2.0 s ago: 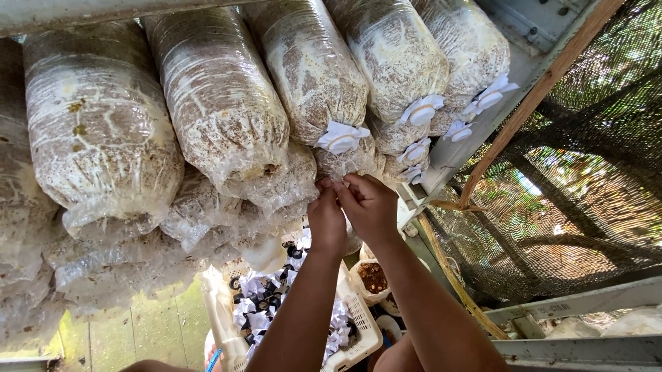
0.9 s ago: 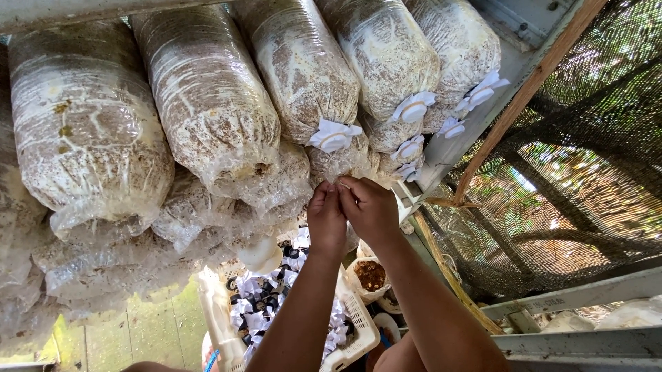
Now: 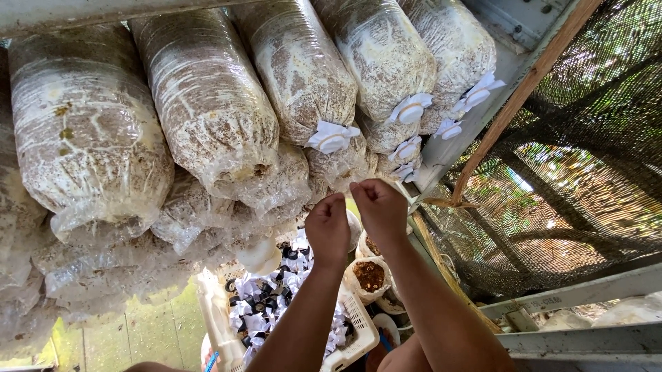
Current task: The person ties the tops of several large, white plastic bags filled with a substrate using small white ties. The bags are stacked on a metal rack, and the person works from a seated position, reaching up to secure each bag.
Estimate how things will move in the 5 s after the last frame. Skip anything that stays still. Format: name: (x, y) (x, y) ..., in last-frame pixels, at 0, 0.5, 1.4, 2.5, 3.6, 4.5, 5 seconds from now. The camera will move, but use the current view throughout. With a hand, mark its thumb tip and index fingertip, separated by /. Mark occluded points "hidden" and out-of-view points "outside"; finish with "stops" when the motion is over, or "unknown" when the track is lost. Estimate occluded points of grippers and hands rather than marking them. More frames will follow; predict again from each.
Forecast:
left hand: (341, 199)/(348, 199) (340, 186)/(348, 197) (343, 182)/(351, 196) (357, 178)/(353, 194) (353, 174)/(359, 184) (362, 176)/(366, 181) (361, 179)/(361, 195)
right hand: (354, 186)/(354, 189) (353, 182)/(349, 185) (357, 178)/(353, 180) (362, 172)/(361, 176) (357, 174)/(363, 173) (363, 174)/(367, 172) (367, 172)/(365, 168)

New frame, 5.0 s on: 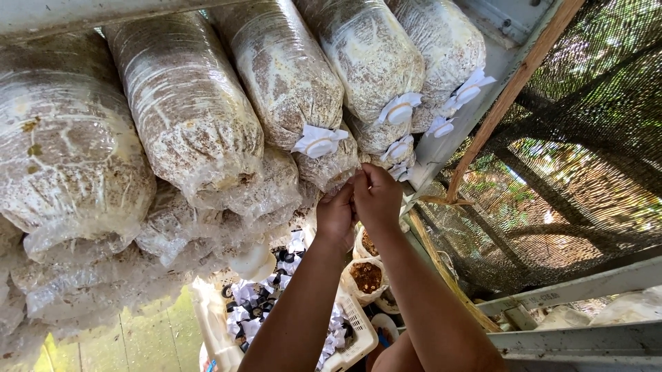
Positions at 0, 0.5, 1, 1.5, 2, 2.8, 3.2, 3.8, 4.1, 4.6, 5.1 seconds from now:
plastic bag of mushroom substrate: (328, 168) (329, 169) (343, 157) (346, 152) (349, 150) (349, 157) (334, 169) (330, 170) (331, 171) (326, 177) (326, 177)
left hand: (353, 181)/(354, 197) (353, 188)/(357, 205) (337, 181)/(339, 170) (335, 173)/(335, 166) (336, 174)/(337, 165) (329, 179)/(330, 176) (335, 212)/(337, 196) (327, 216)/(332, 189) (331, 245)/(323, 221) (331, 232)/(323, 215) (315, 228)/(315, 214)
right hand: (359, 175)/(357, 170) (361, 169)/(361, 162) (365, 161)/(359, 157) (361, 161)/(355, 157) (358, 162)/(352, 158) (368, 164)/(361, 158) (357, 174)/(360, 164) (361, 178)/(359, 165) (356, 189)/(360, 176) (355, 219)/(354, 212) (351, 199)/(345, 192)

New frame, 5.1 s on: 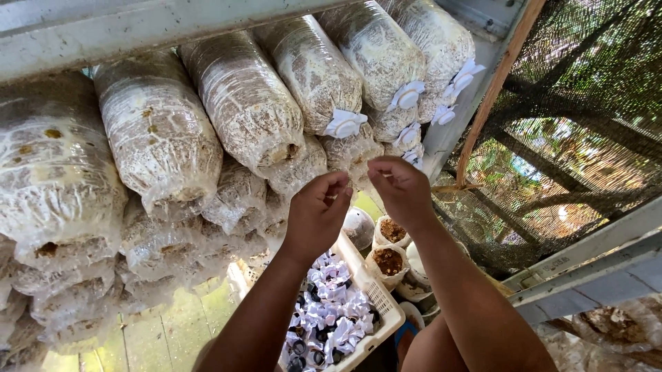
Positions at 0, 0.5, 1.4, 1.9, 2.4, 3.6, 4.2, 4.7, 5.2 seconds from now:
white paper cap: (344, 124) (344, 124) (342, 123) (342, 123) (341, 123) (342, 123) (347, 126) (347, 126) (352, 167)
left hand: (348, 190)/(347, 181) (345, 152)/(338, 123) (337, 134)/(340, 131) (340, 133)/(341, 127) (341, 130)/(344, 130) (345, 132)/(342, 139) (340, 140)/(330, 121) (341, 132)/(338, 136) (357, 175)/(351, 173)
right hand: (374, 171)/(368, 165) (356, 133)/(348, 116) (350, 122)/(351, 121) (352, 122)/(353, 121) (351, 121)/(352, 118) (353, 124)/(353, 129) (361, 140)/(363, 138) (355, 126)/(358, 126) (363, 160)/(364, 159)

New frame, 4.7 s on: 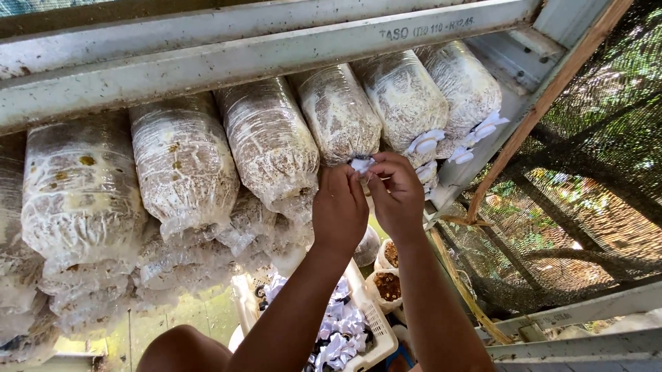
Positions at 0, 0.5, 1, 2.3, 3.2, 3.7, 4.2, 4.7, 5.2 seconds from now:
white paper cap: (362, 165) (361, 207) (324, 314) (306, 362) hidden hidden hidden hidden hidden
left hand: (355, 176)/(352, 177) (366, 221)/(360, 218) (323, 324)/(318, 322) (297, 366)/(298, 357) (329, 294)/(332, 281) (356, 199)/(344, 166) (362, 195)/(345, 164) stops
right hand: (370, 171)/(373, 171) (374, 205)/(375, 205) (331, 315)/(333, 311) (316, 369)/(307, 358) (341, 280)/(338, 272) (374, 172)/(373, 156) (373, 167)/(373, 159) (373, 162)/(365, 151) (374, 162)/(373, 163)

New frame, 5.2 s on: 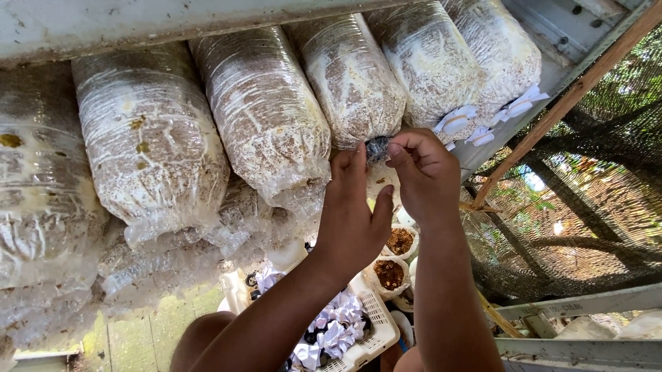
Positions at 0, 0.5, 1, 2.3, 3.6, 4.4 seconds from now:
left hand: (384, 186)/(362, 144) (382, 186)/(369, 150) (382, 186)/(364, 146) (383, 175)/(383, 159) (377, 183)/(368, 138) (372, 177)/(374, 161)
right hand: (395, 145)/(393, 146) (391, 154)/(391, 154) (397, 144)/(389, 140) (388, 161)/(387, 141) (395, 170)/(391, 147) (389, 160)/(393, 152)

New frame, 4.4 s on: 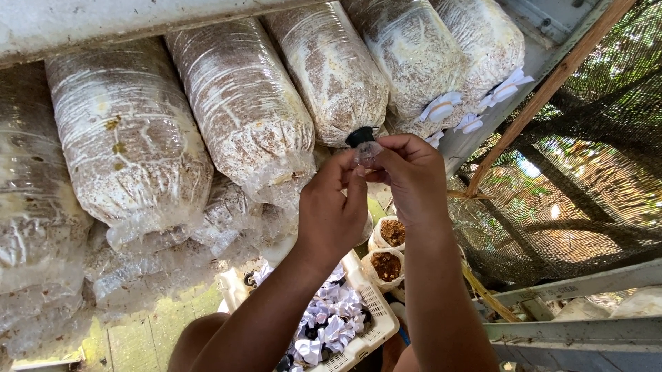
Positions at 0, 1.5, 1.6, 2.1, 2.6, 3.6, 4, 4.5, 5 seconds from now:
black plastic neck ring: (361, 137) (360, 140) (360, 140) (362, 141) (363, 146) (359, 160) (373, 206) (344, 283) (308, 348)
left hand: (357, 168)/(359, 152) (373, 184)/(344, 140) (372, 181)/(342, 140) (371, 174)/(351, 136) (365, 178)/(354, 133) (359, 186)/(360, 160) (379, 217)/(370, 197) (345, 293)/(340, 285) (304, 353)/(304, 350)
right hand: (375, 151)/(378, 143) (381, 132)/(373, 140) (382, 134)/(376, 142) (384, 134)/(378, 141) (385, 139)/(380, 144) (363, 161)/(377, 154) (377, 200)/(384, 189) (337, 287)/(344, 280) (321, 357)/(312, 354)

